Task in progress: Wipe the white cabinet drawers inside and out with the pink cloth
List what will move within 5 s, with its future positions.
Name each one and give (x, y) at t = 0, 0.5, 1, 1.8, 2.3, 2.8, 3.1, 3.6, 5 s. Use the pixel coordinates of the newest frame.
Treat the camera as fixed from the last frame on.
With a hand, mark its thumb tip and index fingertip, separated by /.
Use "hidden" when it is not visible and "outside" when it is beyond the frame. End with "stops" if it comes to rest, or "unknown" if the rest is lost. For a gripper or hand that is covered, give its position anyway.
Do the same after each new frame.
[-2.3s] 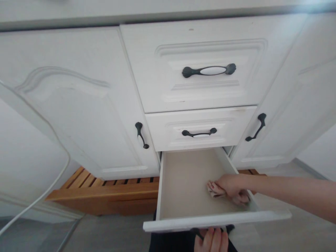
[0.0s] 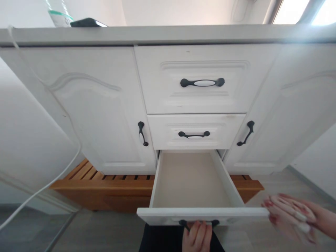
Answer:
pink cloth: hidden (251, 221) (219, 157) (209, 160) (203, 162) (173, 162) (154, 159) (153, 180) (208, 162)
white drawer with black handle: (194, 196) (194, 180) (190, 162) stops
left hand: (204, 236)/(209, 227) (197, 203)/(202, 193) (190, 178)/(196, 163) (174, 209)/(174, 201) (176, 208)/(176, 200) (176, 209)/(176, 201) (174, 208)/(174, 200) stops

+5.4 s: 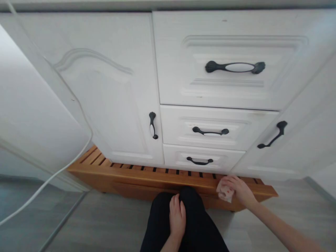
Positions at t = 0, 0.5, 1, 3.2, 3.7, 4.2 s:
pink cloth: (225, 189) (173, 164) (216, 168) (246, 215) outside (253, 245)
left hand: (179, 202)/(180, 195) (177, 202)/(177, 195) (179, 202)/(180, 195) (196, 209)/(191, 195) (231, 228)/(252, 226) (255, 243)/(249, 228)
right hand: (226, 183)/(219, 182) (176, 163)/(171, 159) (224, 172)/(216, 165) (250, 219)/(245, 211) (263, 237)/(242, 223) (263, 243)/(245, 229)

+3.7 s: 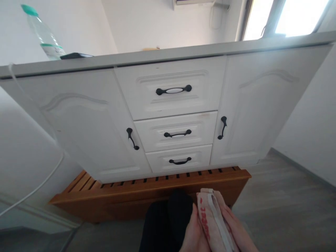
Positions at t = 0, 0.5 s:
pink cloth: (214, 220) (219, 215)
left hand: (197, 204)/(216, 200) (216, 211)/(216, 203)
right hand: (222, 204)/(213, 202) (225, 211)/(217, 207)

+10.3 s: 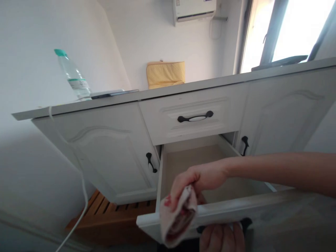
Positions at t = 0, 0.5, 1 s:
pink cloth: (177, 216) (236, 196) (270, 184)
white drawer with black handle: (213, 196) (205, 177) (200, 163)

